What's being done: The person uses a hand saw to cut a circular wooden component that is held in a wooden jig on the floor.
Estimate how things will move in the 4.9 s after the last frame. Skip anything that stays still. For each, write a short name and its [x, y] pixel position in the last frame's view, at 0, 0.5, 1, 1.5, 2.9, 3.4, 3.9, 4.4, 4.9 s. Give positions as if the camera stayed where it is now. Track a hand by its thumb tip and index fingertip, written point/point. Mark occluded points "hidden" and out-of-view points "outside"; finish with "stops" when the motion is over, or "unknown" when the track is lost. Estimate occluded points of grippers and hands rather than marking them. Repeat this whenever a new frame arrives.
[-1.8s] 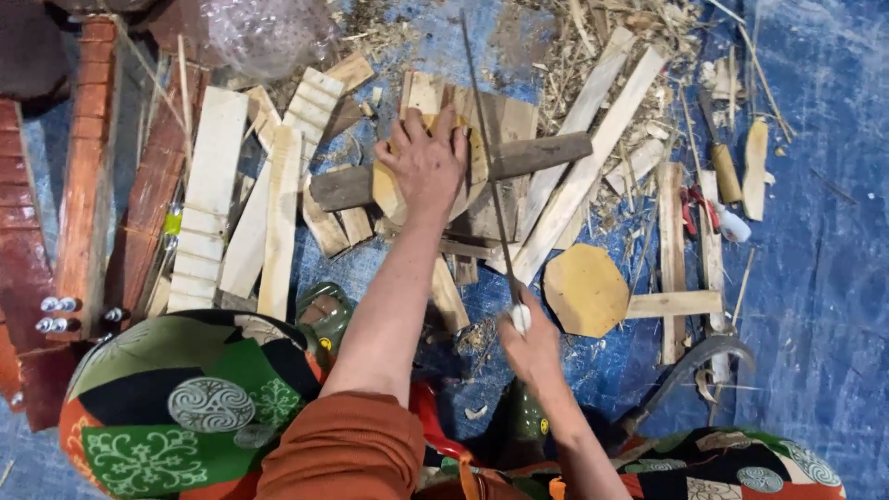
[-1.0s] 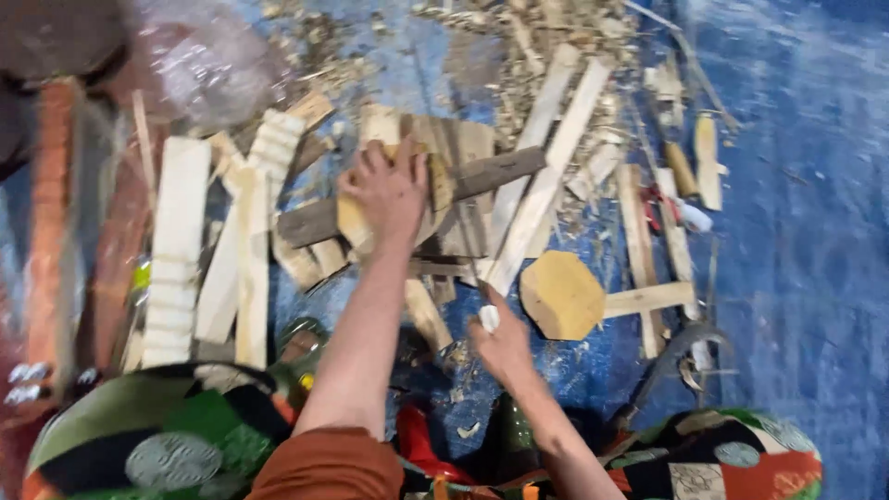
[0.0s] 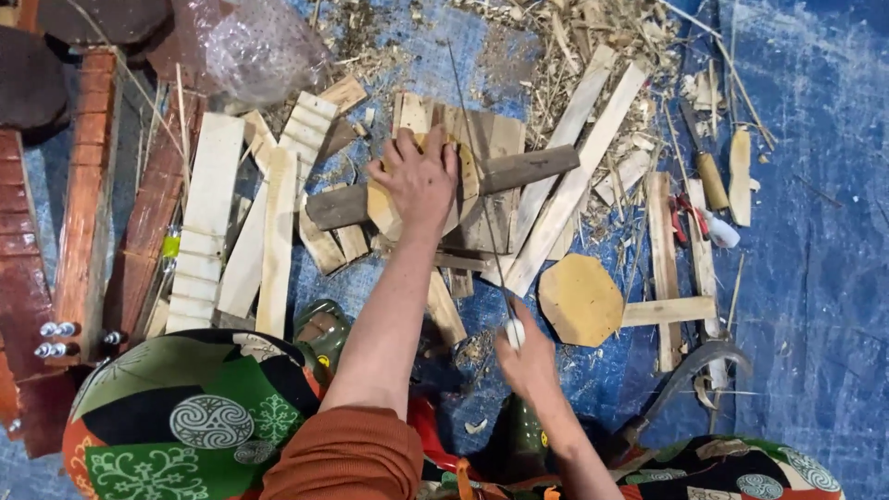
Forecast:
hand saw with white handle: [485, 206] [483, 197] [483, 195] [480, 173] [477, 188] [475, 184] [479, 173] [480, 186] [483, 196]
right hand: [496, 336]/[507, 300] [497, 327]/[507, 290] [499, 325]/[513, 289] [496, 308]/[509, 271] [494, 322]/[505, 284] [498, 321]/[513, 288] [495, 315]/[510, 282] [494, 316]/[507, 282] [492, 330]/[506, 294]

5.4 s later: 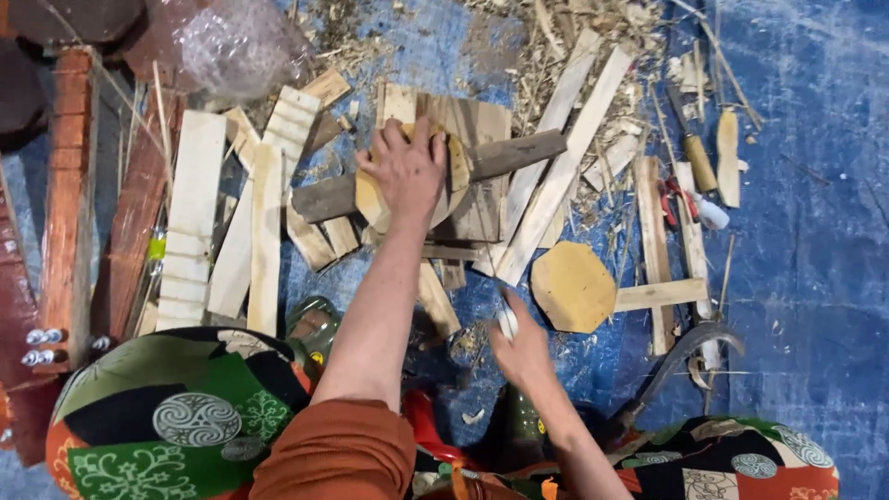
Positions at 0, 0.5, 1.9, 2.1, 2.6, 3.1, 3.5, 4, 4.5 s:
hand saw with white handle: [472, 194] [476, 211] [482, 202] [476, 191] [468, 147] [517, 153] [508, 145] [528, 145] [522, 151]
yellow octagonal wooden piece: [411, 179] [411, 177] [416, 169] [415, 167] [415, 171] [414, 160] [452, 239] [414, 148] [403, 155]
dark grey-brown wooden bar: [429, 174] [429, 174] [429, 174] [429, 174] [429, 174] [429, 174] [429, 174] [429, 174] [436, 150]
left hand: [438, 136]/[427, 126] [440, 132]/[426, 120] [440, 125]/[426, 115] [445, 122]/[418, 104] [440, 126]/[423, 111] [421, 102]/[407, 81] outside [417, 117]/[359, 87] [310, 131]/[281, 131]
right hand: [490, 323]/[502, 286] [499, 348]/[510, 307] [496, 344]/[509, 303] [486, 324]/[503, 291] [484, 284]/[496, 251] [516, 274]/[537, 243] [489, 282]/[518, 240] [517, 283]/[537, 243] [511, 288]/[527, 250]

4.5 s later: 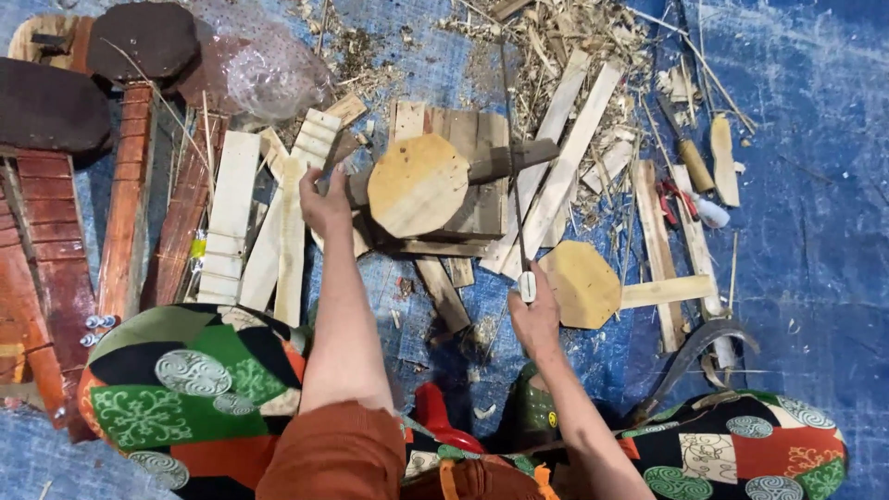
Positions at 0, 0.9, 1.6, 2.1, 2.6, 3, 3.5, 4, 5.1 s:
hand saw with white handle: [514, 169] [500, 174] [504, 183] [494, 207] [482, 169] [481, 172] [481, 177] [477, 171] [486, 196]
yellow octagonal wooden piece: [418, 185] [425, 181] [433, 185] [437, 194] stops
dark grey-brown wooden bar: [439, 171] [427, 182] [429, 190] stops
left hand: [341, 167]/[318, 169] [430, 153]/[387, 154] [465, 160]/[436, 141] stops
right hand: [513, 291]/[527, 257] [502, 302]/[516, 265] [510, 301]/[523, 270] [514, 331]/[525, 297] [503, 290]/[511, 264] [498, 284]/[511, 264] [495, 293]/[509, 274] [492, 286]/[503, 265] [499, 315]/[510, 290]

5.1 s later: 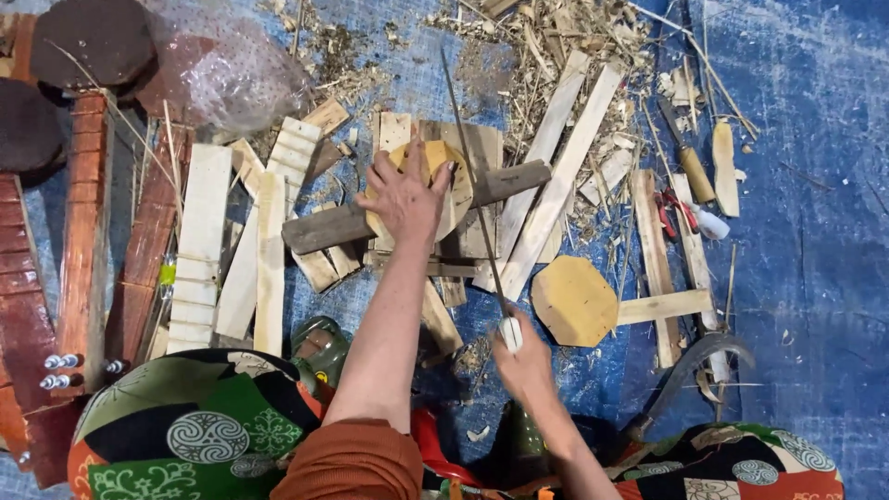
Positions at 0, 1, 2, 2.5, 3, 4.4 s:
hand saw with white handle: [478, 201] [478, 201] [479, 193] [480, 193] [480, 202] [472, 173]
right hand: [492, 336]/[503, 304] [492, 335]/[507, 305] [491, 327]/[507, 298] [490, 330]/[508, 299] [490, 335]/[505, 300] [492, 303]/[504, 274]

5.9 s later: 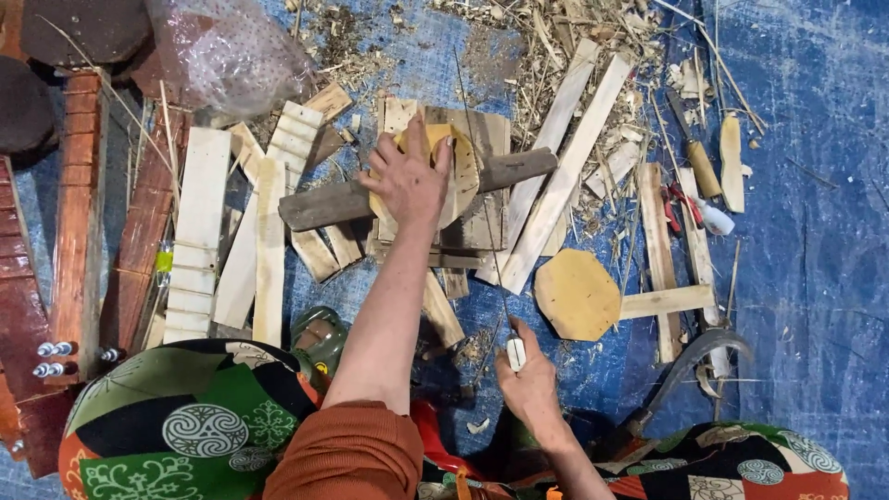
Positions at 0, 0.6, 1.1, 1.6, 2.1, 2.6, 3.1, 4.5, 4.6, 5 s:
hand saw with white handle: [488, 215] [472, 156] [481, 207] [470, 154] [473, 176] [478, 195] [479, 213] [473, 174] [481, 220] [466, 153]
right hand: [503, 359]/[514, 317] [494, 290]/[506, 261] [506, 349]/[518, 311] [488, 283]/[503, 258] [495, 313]/[507, 281] [499, 327]/[509, 298] [498, 350]/[512, 315] [491, 311]/[507, 282] [499, 363]/[512, 329] [485, 288]/[499, 258]

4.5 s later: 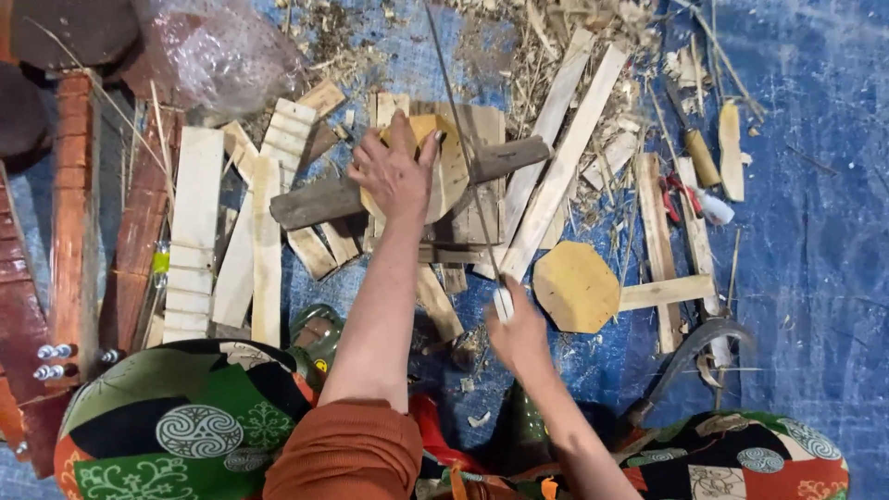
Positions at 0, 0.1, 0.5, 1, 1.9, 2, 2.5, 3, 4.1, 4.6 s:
hand saw with white handle: [468, 167] [478, 212] [461, 145] [481, 161] [495, 214] [482, 174] [479, 164] [477, 175] [481, 213] [478, 212]
left hand: [436, 131]/[400, 115] [437, 133]/[399, 117] [435, 133]/[397, 114] [435, 129]/[405, 118] [429, 119]/[406, 116] [430, 120]/[407, 123] [426, 122]/[408, 128] [415, 115]/[397, 135] [404, 108]/[386, 132] [435, 121]/[408, 100]
right hand: [490, 304]/[506, 275] [500, 356]/[511, 322] [484, 281]/[497, 251] [497, 301]/[512, 267] [522, 352]/[533, 315] [504, 308]/[519, 278] [493, 301]/[506, 271] [495, 316]/[511, 283] [515, 358]/[522, 318] [503, 359]/[510, 321]

